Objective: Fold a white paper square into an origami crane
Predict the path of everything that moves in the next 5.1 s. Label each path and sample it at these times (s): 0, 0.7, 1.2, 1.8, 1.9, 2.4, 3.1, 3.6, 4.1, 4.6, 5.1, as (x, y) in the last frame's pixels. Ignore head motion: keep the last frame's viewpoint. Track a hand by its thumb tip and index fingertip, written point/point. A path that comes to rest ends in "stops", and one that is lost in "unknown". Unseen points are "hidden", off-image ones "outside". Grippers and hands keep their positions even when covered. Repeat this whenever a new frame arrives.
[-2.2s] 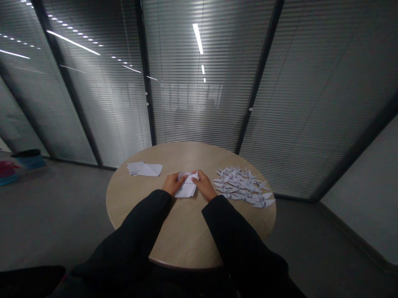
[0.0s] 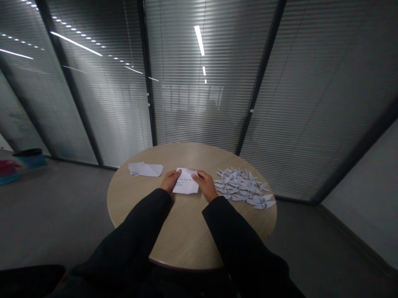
right hand: (192, 175)/(190, 172) (194, 176)/(193, 175) (193, 179)/(186, 177) (189, 181)/(184, 180) (189, 181)/(183, 180) (189, 182)/(183, 182) (187, 180)/(187, 184) (187, 182)/(188, 186) (187, 181)/(189, 185) stops

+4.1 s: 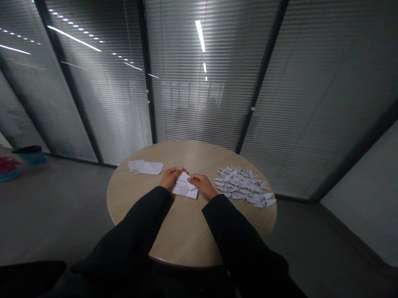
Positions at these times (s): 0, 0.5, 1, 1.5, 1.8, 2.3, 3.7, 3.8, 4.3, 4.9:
right hand: (187, 180)/(189, 183) (190, 178)/(191, 182) (189, 179)/(192, 183) (188, 179)/(191, 182) (188, 180)/(190, 183) (188, 180)/(190, 183) (189, 179)/(189, 183) (189, 179)/(188, 182) (190, 179)/(189, 176) (195, 173)/(191, 170)

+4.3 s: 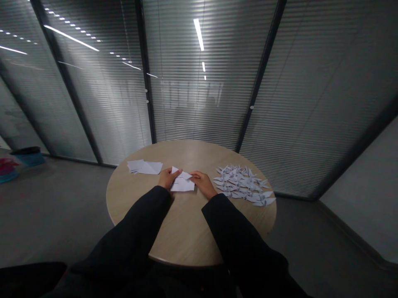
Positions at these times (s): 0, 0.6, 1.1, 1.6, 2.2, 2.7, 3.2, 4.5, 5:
white paper sheet with creases: (183, 180) (185, 180) (186, 181) (186, 181) (186, 182) (186, 183) (186, 182) (191, 181) (198, 176)
left hand: (183, 171)/(179, 174) (184, 171)/(179, 172) (185, 171)/(180, 173) (184, 170)/(180, 174) (188, 175)/(183, 174) (189, 176)/(187, 174) (187, 174)/(185, 172) (189, 176)/(187, 177) (186, 176)/(185, 175)
right hand: (189, 178)/(188, 176) (194, 173)/(191, 170) (189, 176)/(191, 174) (189, 175)/(191, 174) (189, 177)/(190, 176) (189, 176)/(189, 177) (192, 174)/(192, 176) (193, 173)/(193, 175) (203, 165)/(202, 167)

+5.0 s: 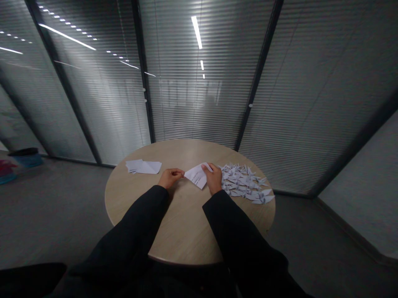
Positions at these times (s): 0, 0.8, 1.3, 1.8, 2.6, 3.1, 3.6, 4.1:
white paper sheet with creases: (197, 175) (191, 181) (188, 185) (190, 182) (184, 169) (185, 170) (189, 171) (188, 173)
left hand: (185, 175)/(185, 174) (189, 176)/(189, 181) (189, 178)/(188, 181) (188, 177)/(187, 181) (181, 168)/(181, 170) (185, 172)/(186, 171) (190, 176)/(190, 173) (191, 178)/(190, 175)
right hand: (202, 164)/(201, 166) (192, 173)/(190, 169) (189, 175)/(189, 177) (202, 168)/(200, 168) (191, 176)/(187, 174) (189, 176)/(189, 175) (192, 172)/(194, 175) (190, 174)/(197, 169)

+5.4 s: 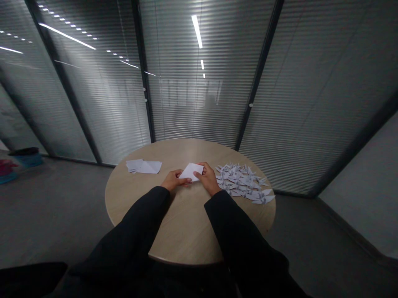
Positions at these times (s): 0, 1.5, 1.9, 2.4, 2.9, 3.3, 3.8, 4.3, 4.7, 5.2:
white paper sheet with creases: (192, 172) (196, 166) (198, 167) (198, 166) (192, 169) (188, 172) (189, 177) stops
left hand: (192, 181)/(189, 176) (181, 168)/(177, 163) (184, 171)/(180, 170) (185, 172)/(179, 171) (179, 165)/(173, 159) (185, 169)/(178, 162) (188, 172)/(183, 168) (184, 167)/(182, 168) (186, 170)/(182, 167) (186, 170)/(182, 168)
right hand: (194, 173)/(196, 166) (200, 167)/(204, 161) (201, 166)/(206, 160) (202, 165)/(206, 160) (195, 171)/(199, 164) (190, 178)/(193, 170) (187, 182)/(189, 177) stops

